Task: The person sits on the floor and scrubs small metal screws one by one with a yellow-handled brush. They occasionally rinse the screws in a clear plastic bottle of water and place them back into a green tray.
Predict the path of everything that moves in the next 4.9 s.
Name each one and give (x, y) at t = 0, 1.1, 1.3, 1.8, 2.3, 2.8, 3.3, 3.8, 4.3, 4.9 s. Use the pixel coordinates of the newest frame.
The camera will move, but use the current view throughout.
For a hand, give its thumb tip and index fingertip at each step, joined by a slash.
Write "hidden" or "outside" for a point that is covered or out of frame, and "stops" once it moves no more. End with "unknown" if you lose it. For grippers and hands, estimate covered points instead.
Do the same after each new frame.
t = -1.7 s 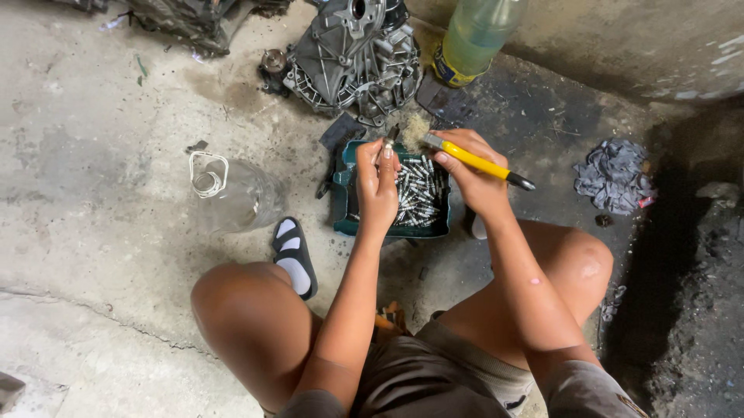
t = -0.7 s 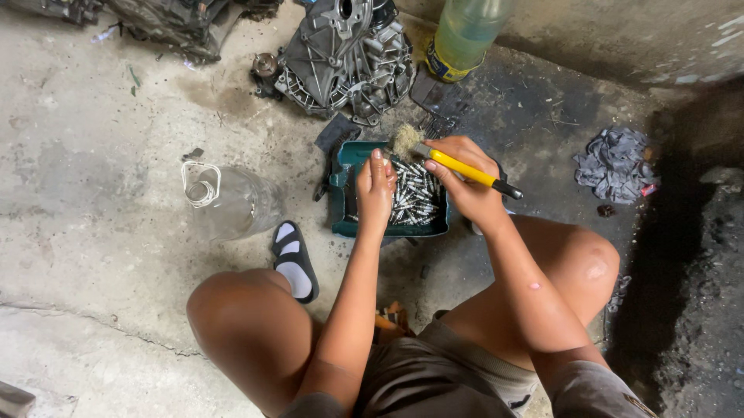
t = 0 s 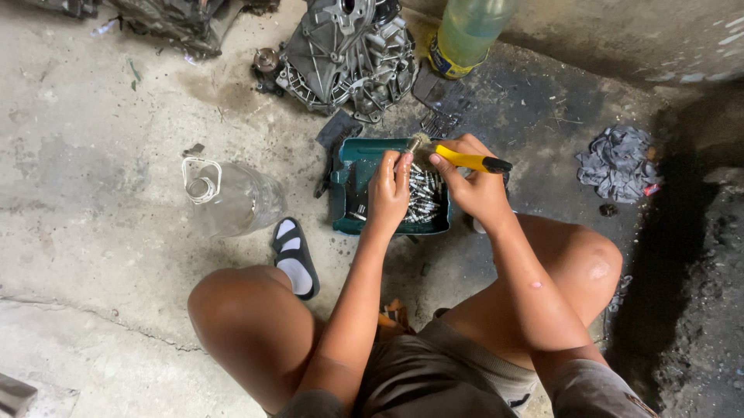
yellow-handled brush: (458, 158) (426, 170) (407, 184) (394, 195) (469, 121) (475, 123) (459, 128) (464, 126) (466, 142) (458, 140)
small metal screw: (410, 149) (367, 177) (355, 186) (356, 181) (399, 154) (408, 156) (406, 159) (404, 153) (399, 161) (387, 153)
left hand: (408, 157)/(404, 161) (380, 159)/(370, 172) (366, 171)/(353, 181) (363, 169)/(355, 174) (391, 148)/(396, 137) (401, 147)/(412, 139) (401, 149)/(414, 151) (398, 142)/(410, 154) (389, 150)/(398, 154) (375, 144)/(388, 157)
right hand: (434, 158)/(437, 149) (409, 171)/(416, 167) (390, 183)/(400, 180) (376, 187)/(378, 183) (444, 125)/(441, 120) (447, 131)/(448, 117) (432, 134)/(431, 123) (435, 132)/(436, 120) (438, 142)/(437, 128) (431, 145)/(435, 129)

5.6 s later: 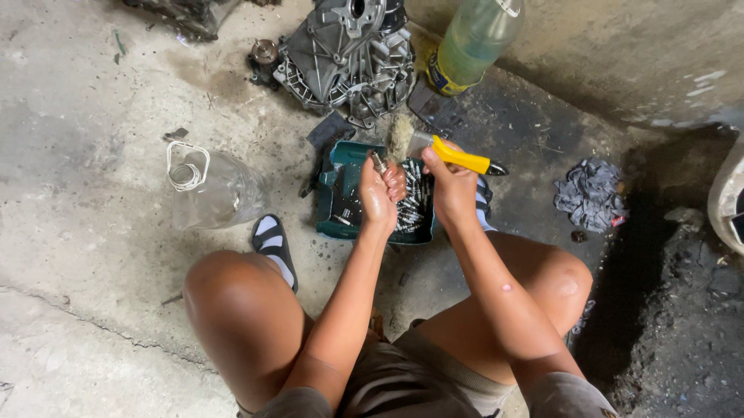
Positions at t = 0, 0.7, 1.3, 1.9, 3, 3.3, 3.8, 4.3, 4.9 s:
yellow-handled brush: (446, 153) (445, 157) (442, 163) (427, 183) (430, 180) (429, 176) (437, 177) (413, 185) (425, 178)
left hand: (367, 153)/(386, 177) (365, 154)/(388, 170) (372, 152)/(380, 143) (370, 153)/(385, 172) (374, 159)/(381, 157) (377, 153)/(382, 156) (375, 158)/(382, 164) (372, 152)/(381, 145) (370, 147)/(381, 159)
right hand: (422, 154)/(429, 140) (422, 155)/(429, 141) (427, 162)/(432, 142) (412, 170)/(415, 152) (415, 168)/(419, 148) (415, 166)/(420, 146) (422, 170)/(429, 151) (400, 181)/(404, 157) (412, 173)/(415, 154)

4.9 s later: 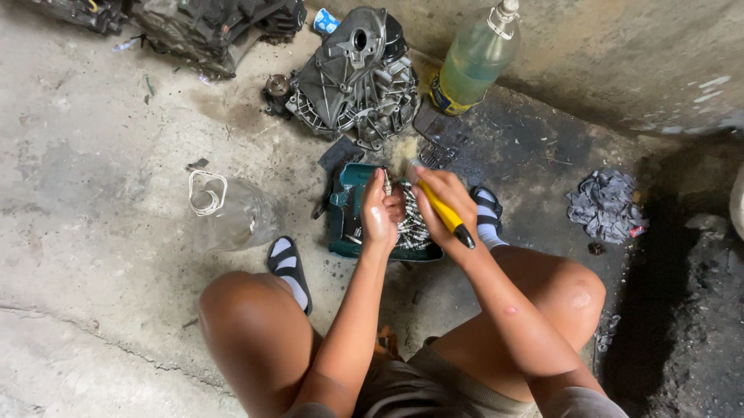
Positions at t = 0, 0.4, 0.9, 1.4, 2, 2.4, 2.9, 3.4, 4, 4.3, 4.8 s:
yellow-handled brush: (430, 195) (440, 195) (428, 203) (473, 174) (468, 174) (435, 203) (449, 197) (487, 173) (483, 175) (480, 178) (479, 181)
left hand: (377, 169)/(389, 180) (380, 175)/(397, 192) (372, 174)/(395, 179) (391, 175)/(397, 164) (374, 169)/(390, 169) (374, 173)/(385, 182) (390, 178)/(387, 190) (382, 167)/(401, 170) (381, 216)/(382, 215) (235, 177)/(233, 176) (195, 187)/(191, 180)
right hand: (417, 191)/(419, 173) (424, 189)/(427, 169) (418, 196)/(421, 177) (461, 167)/(464, 150) (448, 172)/(457, 153) (418, 200)/(415, 182) (428, 200)/(428, 181) (465, 172)/(473, 157) (465, 175)/(473, 157) (462, 177)/(468, 159) (464, 181)/(468, 163)

